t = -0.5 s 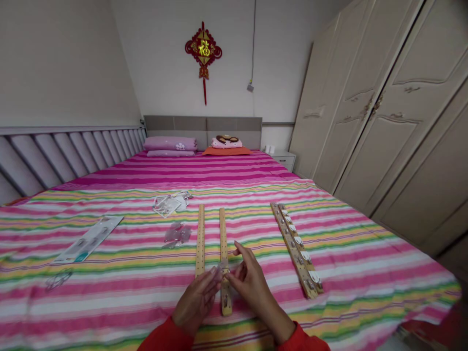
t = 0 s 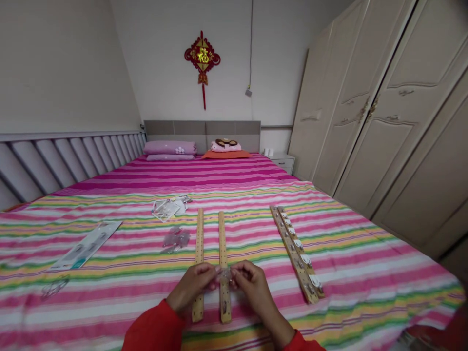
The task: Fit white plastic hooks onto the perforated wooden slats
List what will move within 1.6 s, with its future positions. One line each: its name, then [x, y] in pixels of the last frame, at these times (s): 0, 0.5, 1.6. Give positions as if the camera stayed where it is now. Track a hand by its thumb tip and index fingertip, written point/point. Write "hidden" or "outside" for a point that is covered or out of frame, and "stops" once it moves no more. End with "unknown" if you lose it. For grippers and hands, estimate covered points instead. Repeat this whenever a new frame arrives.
left hand: [224, 266]/[219, 279] [227, 263]/[220, 261] [218, 267]/[220, 270]
right hand: [230, 269]/[232, 272] [228, 276]/[230, 277] [229, 279]/[232, 278]

